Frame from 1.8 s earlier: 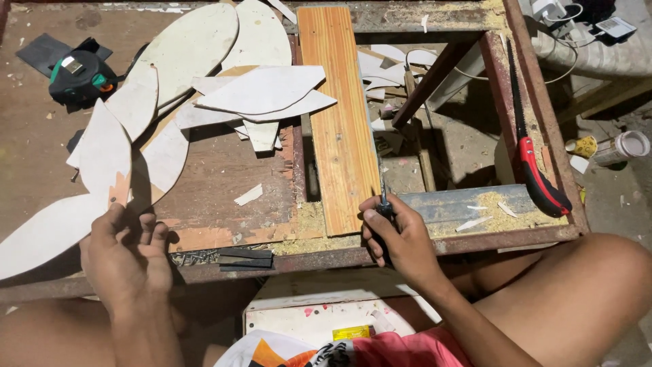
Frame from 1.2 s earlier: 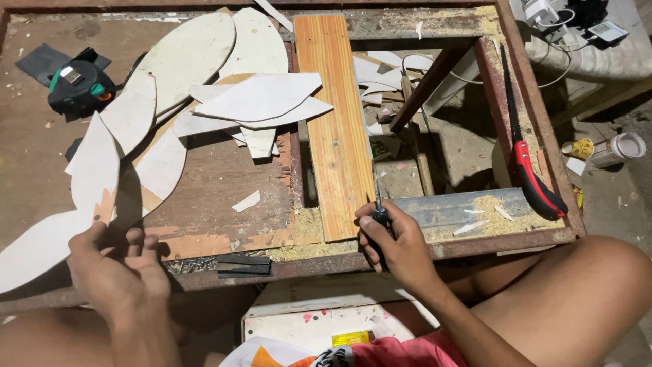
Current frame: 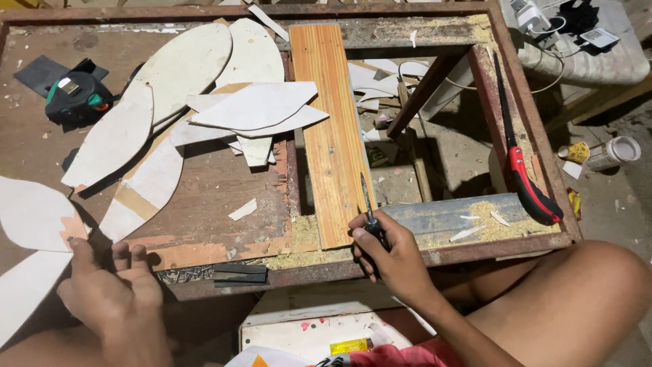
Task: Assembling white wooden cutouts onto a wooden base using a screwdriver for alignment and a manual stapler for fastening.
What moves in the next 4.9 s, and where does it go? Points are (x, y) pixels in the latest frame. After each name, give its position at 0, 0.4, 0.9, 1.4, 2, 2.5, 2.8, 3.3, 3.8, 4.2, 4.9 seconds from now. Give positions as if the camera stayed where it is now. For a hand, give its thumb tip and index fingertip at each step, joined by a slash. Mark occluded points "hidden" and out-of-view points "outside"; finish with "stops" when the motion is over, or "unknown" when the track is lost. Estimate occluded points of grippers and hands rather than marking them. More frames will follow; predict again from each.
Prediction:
black-handled screwdriver: (372, 222) (370, 222) (368, 219) (367, 218) (367, 218) (365, 217) (366, 218) (366, 219) (422, 205) (434, 199) (467, 193)
small white pointed leaf cutout: (255, 105) (255, 105) (255, 105) (245, 81) (265, 115) (252, 114) stops
white leaf cutout with tan edge: (273, 122) (273, 122) (273, 122) (250, 88) (191, 111) (205, 104) (166, 120) (219, 141) (340, 217) (326, 200) (377, 198)
white leaf cutout with peeled patch: hidden hidden hidden (238, 97) (235, 125) (212, 127) stops
folded black sandpaper strip: (240, 274) (240, 274) (236, 241) (233, 251) stops
left hand: (83, 241)/(81, 252) (188, 208)/(186, 204) (227, 163)/(212, 125) (205, 144)/(211, 115) (160, 163)/(165, 151) (204, 170)/(192, 150) (181, 181)/(163, 156) (204, 171)/(209, 156) (308, 222)/(297, 202) (268, 193)/(269, 189) (253, 184)/(228, 158)
right hand: (356, 229)/(353, 233) (355, 229)/(350, 231) (357, 228)/(348, 225) (356, 226)/(348, 224) (357, 227)/(348, 225) (353, 226)/(348, 228) (354, 226)/(349, 228) (353, 227)/(349, 228) (398, 204)/(409, 201) (411, 196)/(410, 189) (457, 179)/(463, 182)

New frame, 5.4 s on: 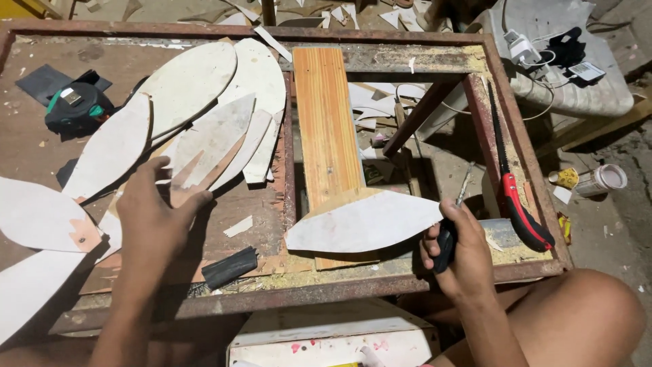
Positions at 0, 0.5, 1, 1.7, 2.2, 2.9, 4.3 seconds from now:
black-handled screwdriver: (451, 221) (450, 221) (466, 220) (472, 226) (493, 226) (435, 216) (355, 241)
small white pointed leaf cutout: (248, 143) (248, 143) (248, 143) (223, 150) (299, 235) (285, 244) (285, 238)
white leaf cutout with tan edge: (364, 221) (364, 207) (383, 185) (401, 196) (418, 218) (381, 167) (209, 154)
white leaf cutout with peeled patch: (209, 148) (186, 123) (156, 130) stops
left hand: (208, 194)/(162, 159) (162, 173)/(159, 190) (132, 191)/(141, 153) (214, 200)/(213, 171) (250, 250)/(265, 209) (237, 264)/(248, 220) (241, 176)/(202, 150)
right hand: (447, 203)/(442, 211) (444, 201)/(446, 213) (479, 194)/(461, 213) (494, 197)/(476, 214) (492, 196)/(494, 204) (437, 185)/(445, 191) (339, 251)/(356, 247)

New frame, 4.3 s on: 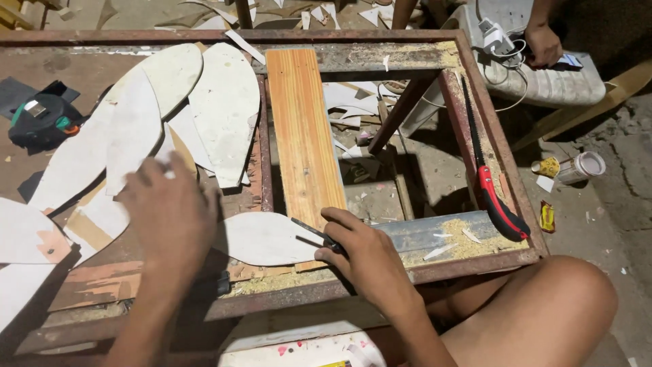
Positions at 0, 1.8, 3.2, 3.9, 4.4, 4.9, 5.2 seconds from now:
black-handled screwdriver: (331, 243) (361, 226) (434, 199) (419, 199) (414, 199) stops
small white pointed leaf cutout: (267, 239) (267, 239) (128, 220) outside stops
white leaf cutout with tan edge: (178, 163) (131, 201) (131, 201) (131, 201) (135, 183) (118, 176) (125, 177)
white leaf cutout with tan tip: hidden outside (389, 180) (375, 186) (371, 189) stops
left hand: (214, 183)/(173, 159) outside (158, 239)/(101, 250) (95, 186)/(66, 164) (193, 200)/(146, 193) (102, 186)/(97, 187) (70, 175)/(80, 182)
right hand: (316, 253)/(333, 248) (335, 236)/(337, 215) (407, 193)/(417, 187) (393, 197)/(400, 186) (388, 197)/(394, 187) (390, 198)/(394, 194) (389, 197)/(393, 187)

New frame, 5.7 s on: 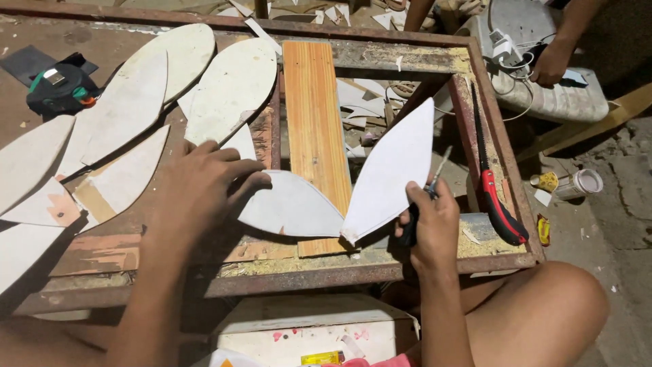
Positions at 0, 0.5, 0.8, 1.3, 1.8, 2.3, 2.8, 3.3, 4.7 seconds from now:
black-handled screwdriver: (427, 196) (397, 203) (401, 208) (414, 177) (412, 204) (409, 230) (419, 224) (417, 204) (412, 203)
white leaf cutout with tan edge: (285, 204) (277, 208) (280, 207) (282, 209) (266, 202) (255, 200) (263, 203) (263, 202) (271, 191)
white leaf cutout with tan tip: (391, 171) (362, 185) (365, 191) (425, 205) (401, 207) (387, 200) (382, 197) (370, 197) (367, 196)
left hand: (273, 179)/(264, 173) (272, 174)/(267, 172) (269, 171)/(267, 164) (269, 170)/(265, 162) (319, 223)/(311, 186) (346, 259)/(336, 204) (311, 245)/(317, 205) (309, 250)/(322, 213) (281, 228)/(320, 205)
right hand: (410, 184)/(412, 176) (379, 196)/(380, 189) (382, 205)/(387, 201) (445, 181)/(403, 173) (432, 177)/(378, 167) (419, 177)/(412, 171) (405, 180)/(411, 179) (382, 180)/(391, 168) (381, 177)/(389, 161)

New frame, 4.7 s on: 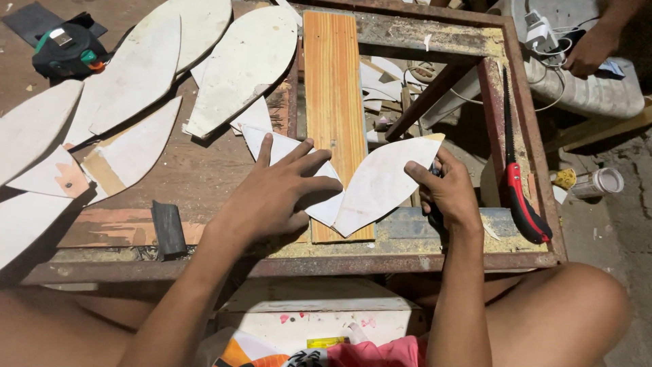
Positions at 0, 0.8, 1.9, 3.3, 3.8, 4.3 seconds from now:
black-handled screwdriver: (434, 194) (435, 196) (395, 207) (234, 183) stops
left hand: (298, 213)/(339, 191) (340, 260)/(352, 223) (341, 259)/(351, 221) (335, 229)/(341, 210) unknown
right hand: (406, 164)/(414, 148) (407, 165)/(411, 150) (383, 215)/(380, 191) (269, 195)/(268, 194) (295, 219)/(290, 217) (353, 295)/(342, 286)

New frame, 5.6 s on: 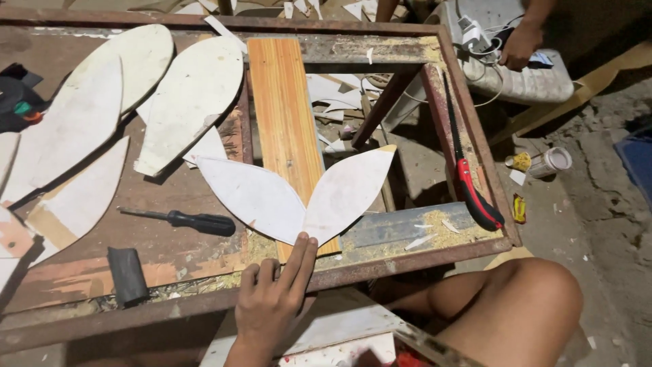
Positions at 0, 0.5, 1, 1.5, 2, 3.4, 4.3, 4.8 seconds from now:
metal staple gun with orange trim: hidden (457, 327) (404, 285) (349, 242) (339, 245) (239, 211) (96, 185) (105, 180)
white leaf cutout with tan edge: (253, 198) (253, 198) (253, 198) (253, 198) (253, 198) (253, 198) (258, 247) (293, 250)
left hand: (312, 277)/(312, 239) (304, 277)/(312, 241) (298, 283)/(306, 245) (298, 285)/(307, 252) (289, 269)/(303, 252) (315, 301)/(299, 287) (322, 286)/(316, 277) (310, 283)/(275, 229)

